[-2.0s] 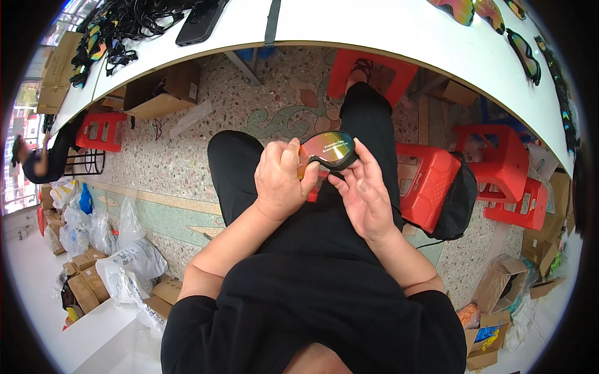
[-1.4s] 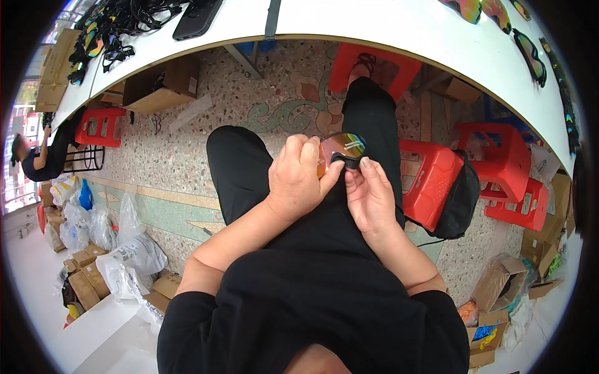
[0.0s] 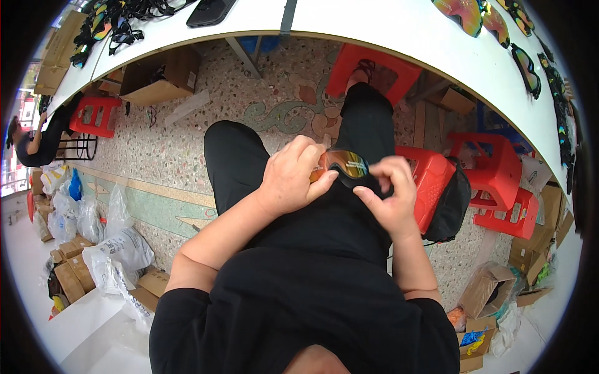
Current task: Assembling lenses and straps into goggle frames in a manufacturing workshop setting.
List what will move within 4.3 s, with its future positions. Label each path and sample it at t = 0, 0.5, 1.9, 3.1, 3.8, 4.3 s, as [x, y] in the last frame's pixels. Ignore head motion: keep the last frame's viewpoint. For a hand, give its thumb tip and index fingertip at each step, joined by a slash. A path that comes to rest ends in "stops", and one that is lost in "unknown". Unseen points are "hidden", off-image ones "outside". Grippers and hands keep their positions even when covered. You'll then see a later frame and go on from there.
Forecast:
black goggles with rainbow mirrored lens: [337, 166] [337, 171] [306, 144] [292, 143] [316, 133] [332, 147]
thin black goggle outer frame: hidden hidden hidden outside [355, 121] [341, 144]
left hand: [329, 173]/[320, 149] [339, 189]/[327, 160] [320, 149]/[323, 136] [308, 152]/[310, 144] [334, 148]/[338, 137] [349, 166]/[353, 151]
right hand: [354, 190]/[374, 170] [341, 177]/[352, 157] [314, 170]/[331, 139] outside [384, 133]/[374, 117] [361, 154]/[358, 140]

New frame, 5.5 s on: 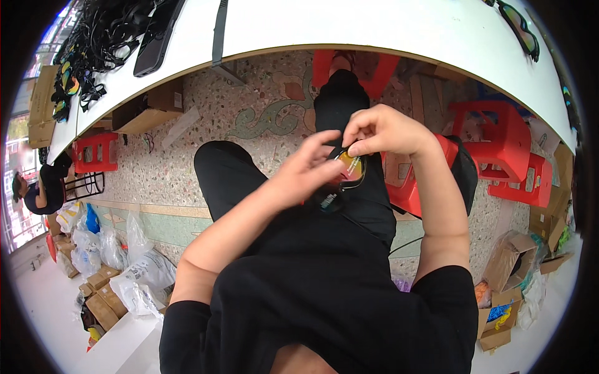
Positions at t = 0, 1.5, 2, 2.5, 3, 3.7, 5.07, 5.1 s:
black goggles with rainbow mirrored lens: [341, 178] [348, 186] [346, 186] [345, 186] [350, 185] [348, 187] [349, 181] [349, 182]
thin black goggle outer frame: [348, 168] [350, 183] stops
left hand: [337, 165]/[337, 136] [341, 174]/[335, 153] [335, 170]/[335, 164] [334, 171]/[331, 166] [343, 171]/[342, 171] [334, 202]/[322, 196] [324, 158]/[324, 155] [325, 158]/[325, 155]
right hand: [352, 153]/[349, 145] [357, 172]/[358, 157] [351, 173]/[354, 158] [356, 175]/[355, 163] [362, 165]/[368, 164] [348, 195]/[366, 176] [339, 204]/[372, 166] [340, 204]/[372, 167]

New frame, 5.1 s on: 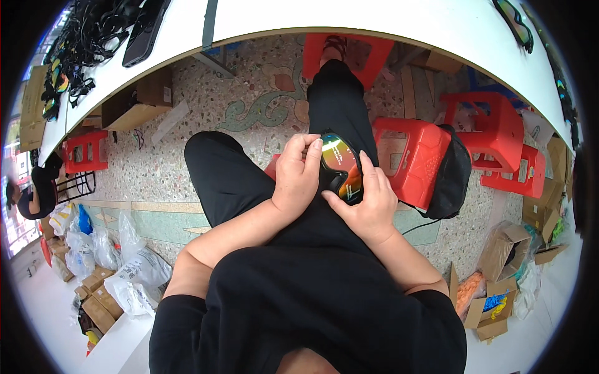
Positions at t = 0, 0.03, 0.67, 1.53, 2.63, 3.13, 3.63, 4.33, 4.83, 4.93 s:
black goggles with rainbow mirrored lens: [342, 168] [342, 169] [356, 179] [358, 183] [354, 177] [333, 175] [323, 177] [321, 181] [324, 187] [324, 187]
thin black goggle outer frame: [342, 168] [342, 169] [357, 177] [360, 180] [354, 174] [333, 175] [324, 177] [323, 180] [324, 186] [324, 186]
left hand: [316, 145]/[316, 142] [317, 145]/[317, 142] [352, 156]/[347, 152] [363, 167]/[356, 165] [345, 177]/[335, 176] [319, 193]/[310, 173] [319, 182]/[307, 159] [321, 187]/[305, 166] [321, 197]/[307, 170] [327, 199]/[308, 171]
right hand: [332, 192]/[366, 153] [333, 192]/[366, 153] [369, 156]/[370, 155] [364, 175]/[365, 162] [348, 188]/[363, 151] [334, 183]/[320, 147] [338, 204]/[345, 184] [337, 194]/[340, 181] [338, 201]/[343, 184] [338, 204]/[340, 186]

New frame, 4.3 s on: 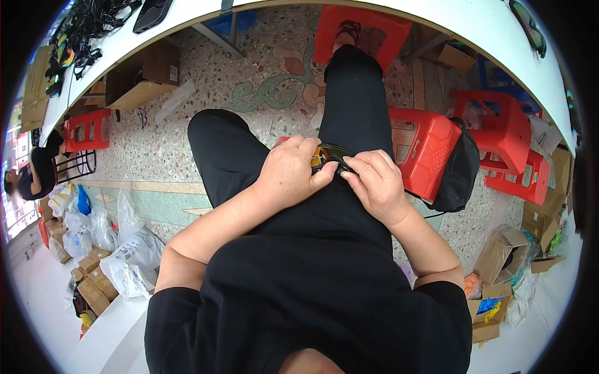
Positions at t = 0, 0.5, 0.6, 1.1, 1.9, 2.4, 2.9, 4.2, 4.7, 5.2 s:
black goggles with rainbow mirrored lens: [332, 159] [335, 165] [335, 165] [340, 175] [335, 176] [334, 177] [333, 170] [334, 165] [335, 160] [341, 159]
thin black goggle outer frame: [334, 158] [335, 164] [335, 164] [340, 175] [335, 175] [334, 176] [333, 170] [334, 163] [335, 158] [340, 157]
left hand: [331, 166]/[316, 143] [331, 176]/[319, 147] [338, 179]/[320, 147] [336, 189]/[324, 154] [326, 194]/[321, 179] [322, 203]/[323, 182] [324, 186]/[322, 158] [327, 169]/[326, 149] [328, 164]/[325, 139] [331, 162]/[330, 143]
right hand: [349, 173]/[353, 160] [349, 181]/[356, 163] [349, 184]/[353, 165] [347, 198]/[356, 154] [341, 188]/[344, 168] [339, 195]/[347, 161] [337, 188]/[349, 156] [332, 181]/[334, 149] stops

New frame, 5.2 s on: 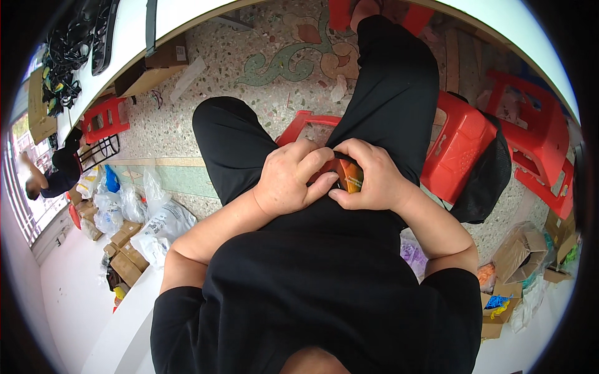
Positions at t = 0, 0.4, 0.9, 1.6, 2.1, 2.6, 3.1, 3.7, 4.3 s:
black goggles with rainbow mirrored lens: [341, 171] [333, 184] [337, 175] [318, 201] [299, 212] [311, 193] [308, 195] [297, 212] [408, 158]
thin black goggle outer frame: [341, 169] [333, 183] [337, 174] [318, 201] [299, 212] [311, 193] [308, 195] [297, 212] [408, 158]
left hand: [329, 174]/[328, 154] [328, 179]/[327, 158] [325, 160]/[323, 153] [312, 212]/[317, 160] [314, 216]/[308, 172] [318, 190]/[311, 165] [325, 198]/[301, 149] [314, 203]/[273, 166] [285, 173]/[287, 146]
right hand: [333, 193]/[336, 154] [329, 194]/[334, 162] [331, 186]/[334, 154] [344, 213]/[349, 163] [332, 211]/[341, 168] [334, 186]/[345, 157] [339, 179]/[352, 148] [344, 203]/[374, 164] [462, 162]/[473, 145]

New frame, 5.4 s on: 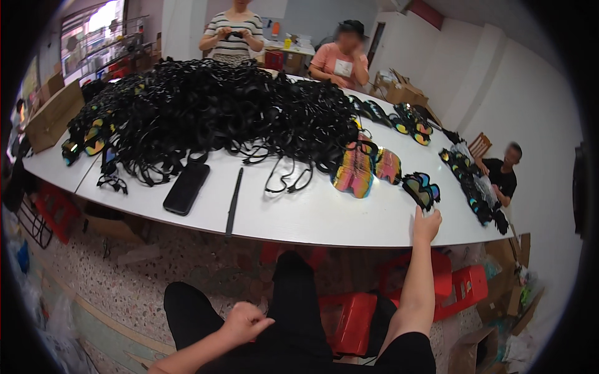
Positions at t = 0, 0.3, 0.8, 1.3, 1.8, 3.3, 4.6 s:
left hand: [271, 324]/[262, 323] [267, 371]/[277, 367] unknown
right hand: [419, 207]/[435, 209] [368, 199]/[376, 205] [344, 204]/[352, 212] [345, 202]/[353, 210] [346, 199]/[355, 207] [342, 205]/[352, 213] [348, 205]/[358, 214]

